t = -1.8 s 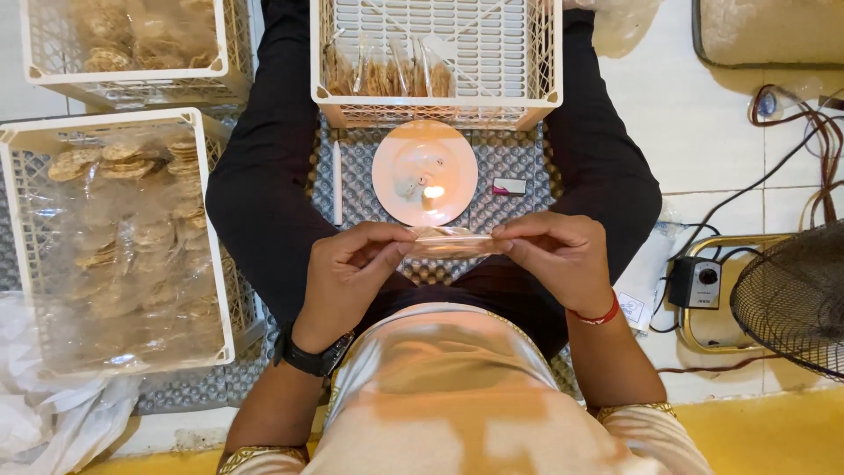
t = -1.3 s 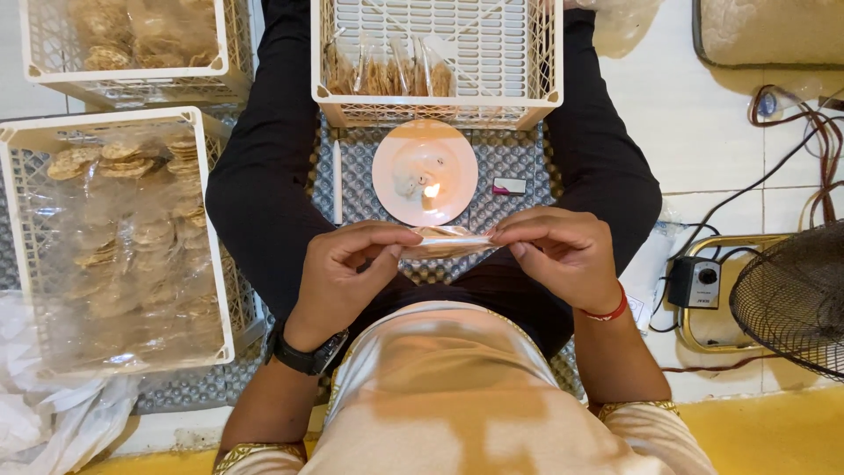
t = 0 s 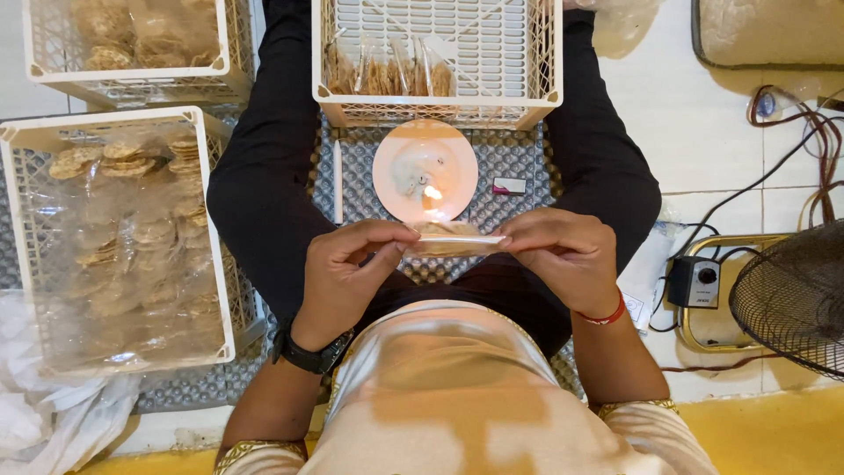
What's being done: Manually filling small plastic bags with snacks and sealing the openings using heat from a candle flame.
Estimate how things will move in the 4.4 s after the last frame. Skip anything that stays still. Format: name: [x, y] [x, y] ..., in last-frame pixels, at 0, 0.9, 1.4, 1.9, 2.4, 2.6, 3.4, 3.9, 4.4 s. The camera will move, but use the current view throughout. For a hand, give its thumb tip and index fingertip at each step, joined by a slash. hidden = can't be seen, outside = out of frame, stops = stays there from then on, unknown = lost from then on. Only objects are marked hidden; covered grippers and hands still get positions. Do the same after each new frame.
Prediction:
small clear plastic bag of round chips: [451, 239] [441, 231] [430, 237] [444, 234] [455, 241] [452, 255] [446, 260] [451, 238] [453, 241]
left hand: [408, 240]/[417, 235] [402, 233]/[423, 226] [413, 235]/[433, 232] [409, 231]/[417, 231] [389, 222]/[392, 229] [390, 250]/[419, 218] [410, 233]/[418, 225] [417, 246]/[417, 222] [423, 246]/[423, 220]
right hand: [507, 243]/[504, 242] [493, 236]/[481, 229] [440, 235]/[441, 225] [486, 237]/[485, 233] [503, 236]/[510, 224] [495, 235]/[501, 225] [491, 237]/[494, 231] [495, 237]/[496, 224] [496, 233]/[494, 219]

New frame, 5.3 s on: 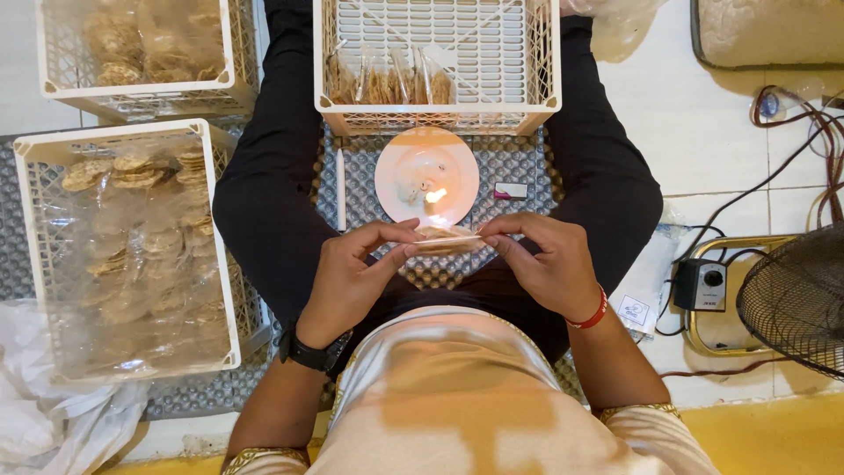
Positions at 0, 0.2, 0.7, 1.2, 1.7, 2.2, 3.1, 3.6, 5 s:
small clear plastic bag of round chips: [444, 241] [443, 245] [429, 258] [445, 242] [436, 256] [433, 254] [434, 247] [434, 246] [444, 242]
left hand: [413, 247]/[419, 237] [407, 245]/[420, 237] [405, 254]/[418, 250] [419, 232]/[422, 233] [410, 229]/[410, 229] [401, 233]/[397, 234] [401, 235]/[397, 236] [402, 235]/[397, 236] [412, 224]/[408, 228]
right hand: [492, 235]/[484, 233] [482, 246]/[477, 230] [444, 242]/[445, 233] [467, 232]/[467, 235] [466, 217]/[465, 216] [449, 209]/[447, 211] [446, 207]/[442, 209] [447, 205]/[444, 206] [456, 196]/[455, 201]

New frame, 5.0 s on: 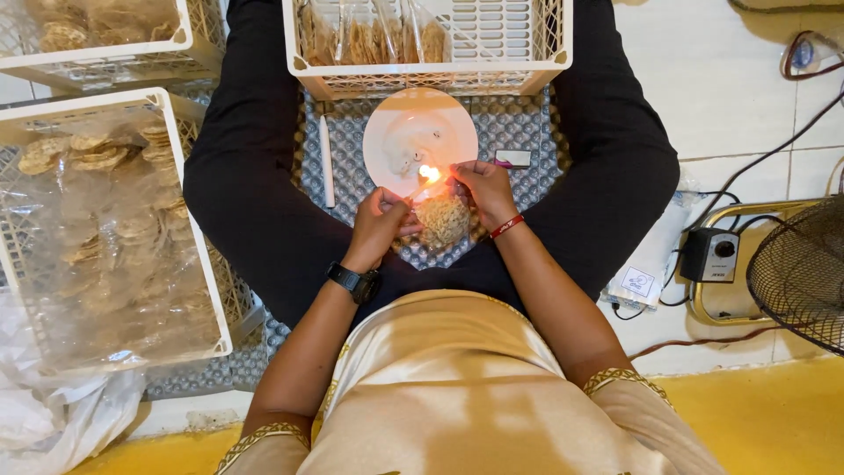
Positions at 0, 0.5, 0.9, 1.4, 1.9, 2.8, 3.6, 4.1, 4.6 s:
small clear plastic bag of round chips: [442, 219] [445, 213] [449, 211] [452, 210] [457, 207] [501, 182] [479, 84] [474, 136] [438, 171]
left hand: [407, 202]/[403, 205] [408, 198]/[406, 200] [409, 196]/[407, 197] [412, 187]/[408, 193] [419, 191]/[413, 198] [459, 225]/[468, 204] [392, 116]/[392, 108] [411, 202]/[437, 158] [405, 187]/[424, 161]
right hand: [455, 169]/[454, 173] [458, 163]/[457, 169] [461, 163]/[462, 168] [470, 161]/[470, 166] [476, 162]/[476, 166] [534, 146]/[531, 141] [525, 24]/[521, 29] [403, 196]/[397, 177] [435, 209]/[425, 200]

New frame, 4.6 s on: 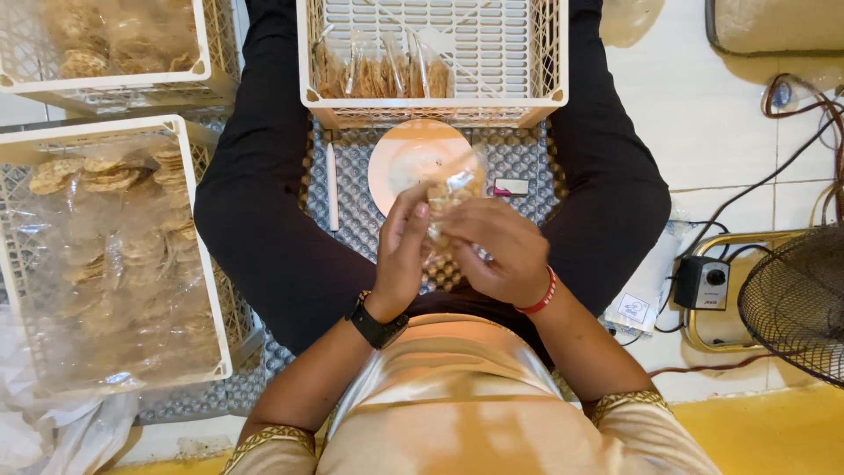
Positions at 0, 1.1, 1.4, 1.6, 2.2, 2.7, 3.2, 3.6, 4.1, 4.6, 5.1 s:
small clear plastic bag of round chips: [452, 195] [456, 283] [448, 277] [451, 276] [444, 266] [452, 268] [450, 270] [451, 270] [455, 264] [450, 265] [458, 257]
left hand: [420, 210]/[436, 185] [441, 258]/[454, 258] [434, 251]/[448, 248] [446, 255]/[445, 237] [422, 240]/[428, 239] [424, 243]/[425, 235] [419, 237]/[417, 239] [418, 244]/[424, 238] [425, 245]/[423, 239] [426, 243]/[434, 243] [416, 234]/[420, 233]
right hand: [451, 230]/[443, 222] [455, 242]/[448, 242] [463, 251]/[459, 239] [464, 254]/[458, 244] [458, 258]/[456, 241] [461, 243]/[462, 234] [459, 244]/[459, 240] [462, 247]/[463, 240] [466, 247]/[465, 238] [458, 247]/[461, 238] [465, 217]/[466, 218]

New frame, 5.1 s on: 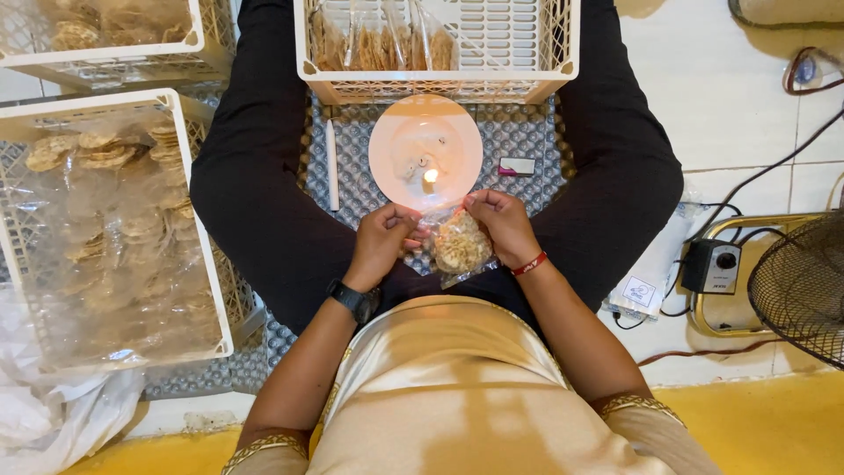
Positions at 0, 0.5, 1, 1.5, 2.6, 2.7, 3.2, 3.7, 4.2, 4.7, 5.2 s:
small clear plastic bag of round chips: [459, 243] [464, 227] [467, 221] [465, 221] [448, 220] [448, 220] [443, 221] [452, 243] [459, 153] [491, 8] [457, 62]
left hand: [416, 219]/[420, 218] [420, 196]/[424, 196] [398, 186]/[404, 185] [398, 189]/[404, 187] [403, 192]/[404, 192] [402, 193]/[405, 193] [390, 202]/[394, 205] [391, 221]/[394, 239] [478, 186]/[450, 176] [461, 61]/outside [423, 55]/[414, 59]
right hand: [467, 202]/[468, 203] [480, 189]/[476, 190] [485, 182]/[482, 191] [479, 178]/[477, 186] [457, 177]/[458, 184] [457, 177]/[458, 183] [451, 183]/[451, 184] [450, 203]/[452, 207] [497, 103]/[488, 110] outside [476, 57]/[467, 44]

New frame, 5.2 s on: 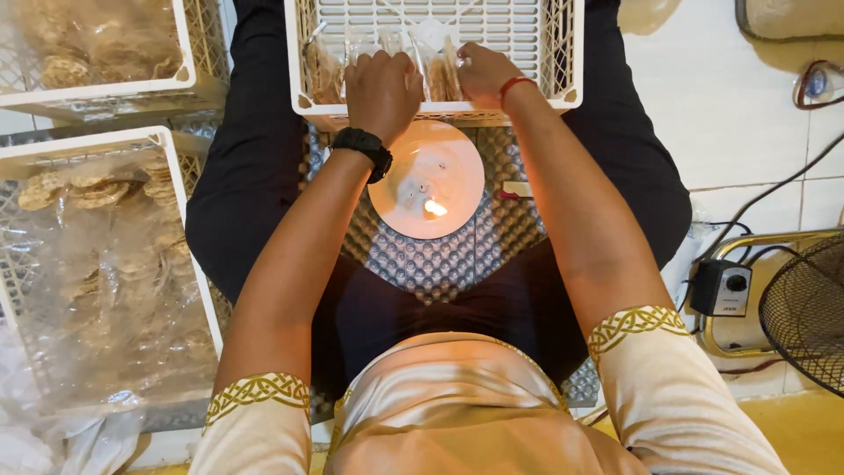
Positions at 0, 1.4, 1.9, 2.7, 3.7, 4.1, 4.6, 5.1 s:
small clear plastic bag of round chips: [157, 181] [157, 181] [157, 181] [99, 162] [468, 323] [453, 348] [449, 347] [428, 324]
left hand: [414, 74]/[405, 78] [209, 249]/[213, 233] [83, 270]/[62, 265] [102, 151]/[111, 148] [490, 379]/[487, 294] [467, 394]/[473, 324] [457, 391]/[462, 322] [441, 366]/[435, 303]
right hand: [470, 72]/[461, 57] [314, 239]/[302, 233] [295, 369]/[269, 355] [288, 365]/[264, 356] [501, 284]/[476, 284] [453, 354]/[475, 279] [469, 231]/[497, 251] [484, 261]/[475, 272]

